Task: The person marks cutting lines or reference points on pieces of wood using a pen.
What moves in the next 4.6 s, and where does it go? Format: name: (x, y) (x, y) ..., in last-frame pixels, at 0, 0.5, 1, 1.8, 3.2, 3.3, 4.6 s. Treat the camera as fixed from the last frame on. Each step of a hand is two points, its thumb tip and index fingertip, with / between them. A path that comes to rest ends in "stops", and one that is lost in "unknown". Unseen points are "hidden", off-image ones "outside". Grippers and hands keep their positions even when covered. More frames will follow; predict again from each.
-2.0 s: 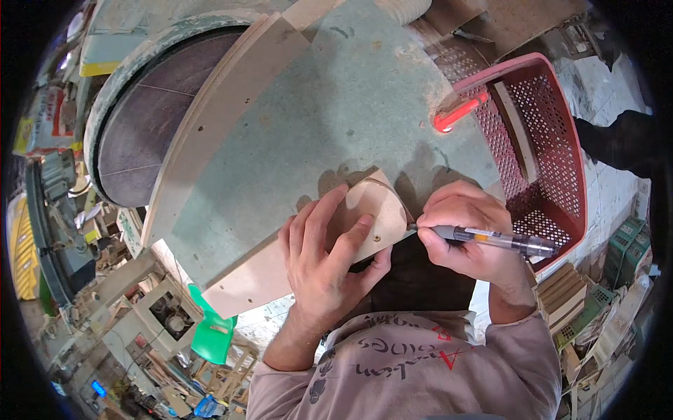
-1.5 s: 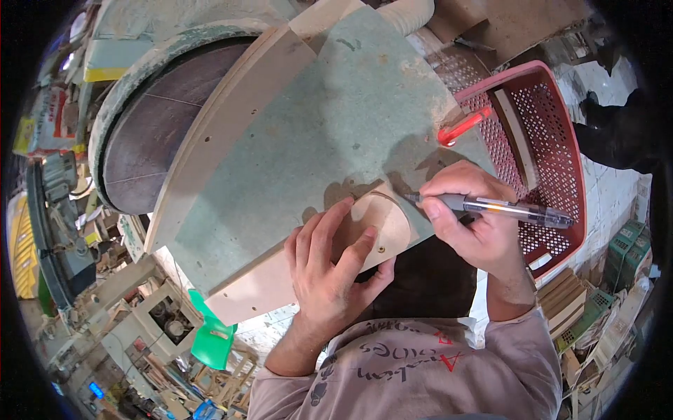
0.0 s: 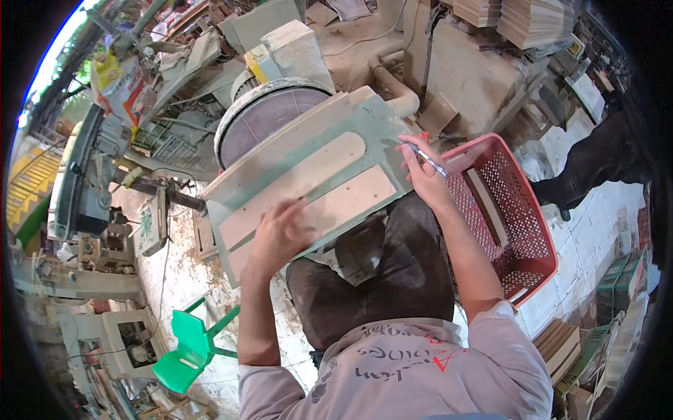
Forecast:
ballpoint pen with grey grip: (427, 160) (429, 165) (406, 240) (407, 253) (417, 252) (416, 255) hidden
rectangular wooden plank with holes: (321, 216) (320, 177) (283, 193) (307, 191) (331, 180) (338, 181) (451, 220)
left hand: (314, 235)/(301, 200) (306, 237)/(278, 201) (245, 193)/(248, 179) (264, 182)/(276, 173) (288, 180)/(301, 170) (296, 178)/(309, 169) (398, 174)/(400, 168)
right hand: (405, 150)/(399, 138) (409, 148)/(401, 138) (381, 230)/(373, 220) (381, 247)/(374, 234) (391, 243)/(385, 231) (392, 249)/(387, 236) (519, 259)/(521, 259)

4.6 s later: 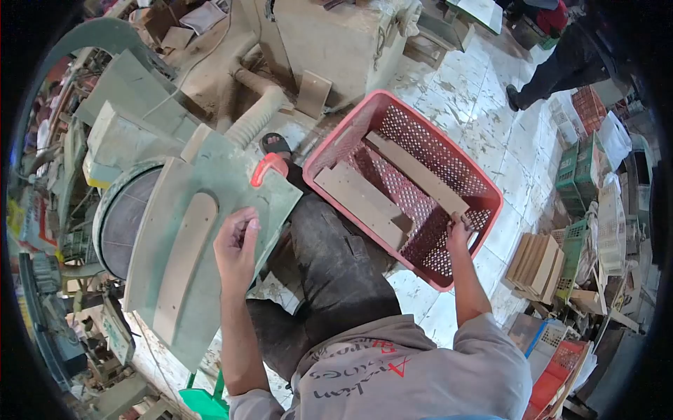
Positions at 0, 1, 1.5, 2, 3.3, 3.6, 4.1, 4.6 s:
ballpoint pen with grey grip: hidden hidden hidden hidden (378, 221) (299, 293) (297, 306) (278, 314)
rectangular wooden plank with holes: (419, 174) (409, 157) (402, 167) (392, 179) (246, 306) (260, 336) (223, 286) (177, 288)
left hand: (253, 223)/(253, 214) (255, 227)/(253, 220) (258, 223)/(257, 216) (160, 296)/(151, 291) (194, 347)/(192, 345) (214, 345)/(209, 345) (163, 359)/(157, 353) (178, 330)/(167, 311)
right hand: (454, 212)/(455, 210) (438, 175)/(441, 176) (420, 205)/(423, 197) (397, 182)/(393, 176) (347, 201)/(337, 193) (279, 311)/(263, 282) (271, 312)/(269, 301) (255, 314)/(245, 295)

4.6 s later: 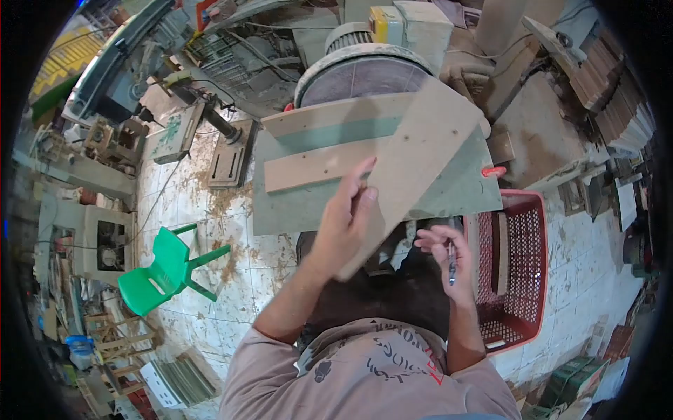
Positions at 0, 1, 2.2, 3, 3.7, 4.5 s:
ballpoint pen with grey grip: (451, 262) (475, 209) (483, 214) (487, 209) (442, 183) (440, 182)
wooden template with rounded end: (342, 161) (342, 161) (368, 198) stops
rectangular wooden plank with holes: (412, 168) (360, 204) (366, 218) stops
left hand: (371, 192)/(375, 169) (265, 214)/(265, 208) (263, 214)/(266, 207) (262, 216)/(266, 208) (292, 232)/(294, 203) (292, 231)/(294, 205)
right hand: (434, 247)/(433, 228) (466, 191)/(469, 181) (477, 193)/(473, 188) (480, 191)/(477, 184) (437, 214)/(426, 181) (433, 209)/(425, 178)

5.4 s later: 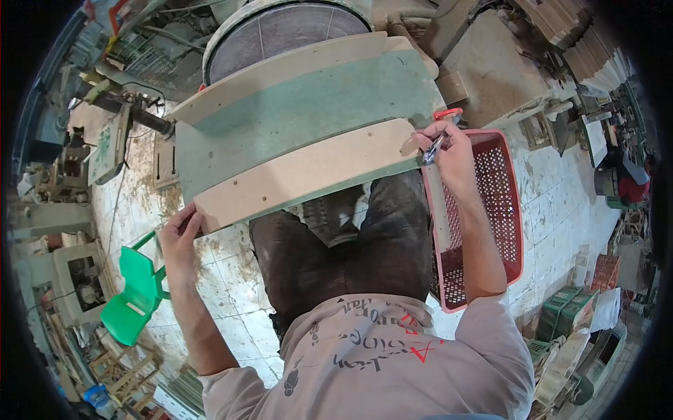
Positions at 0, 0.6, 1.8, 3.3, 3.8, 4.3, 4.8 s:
ballpoint pen with grey grip: (434, 148) (432, 150) (438, 148) (456, 139) (454, 128) (455, 136) (461, 149)
wooden template with rounded end: (307, 171) (306, 172) (296, 176) (300, 175) (299, 180) (297, 181) (248, 191)
left hand: (197, 213)/(197, 203) (198, 215)/(197, 203) (204, 218)/(195, 203) (383, 178)/(384, 140) (374, 184)/(382, 148) (375, 180)/(381, 147) (311, 160)/(299, 133)
right hand: (416, 136)/(422, 134) (415, 138)/(422, 136) (421, 138)/(426, 135) (470, 149)/(434, 125) (461, 123)/(435, 121) (444, 129)/(431, 119) (446, 121)/(434, 112)

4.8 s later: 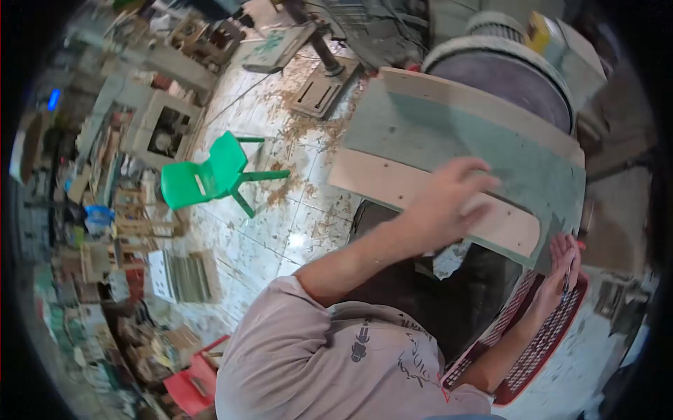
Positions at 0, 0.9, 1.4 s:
ballpoint pen with grey grip: (567, 279) (554, 264) (553, 266)
left hand: (485, 210)/(494, 183) (333, 168)/(339, 160) (334, 169)/(340, 162)
right hand: (574, 251)/(569, 235) (543, 243)/(552, 234) (542, 241)/(550, 234)

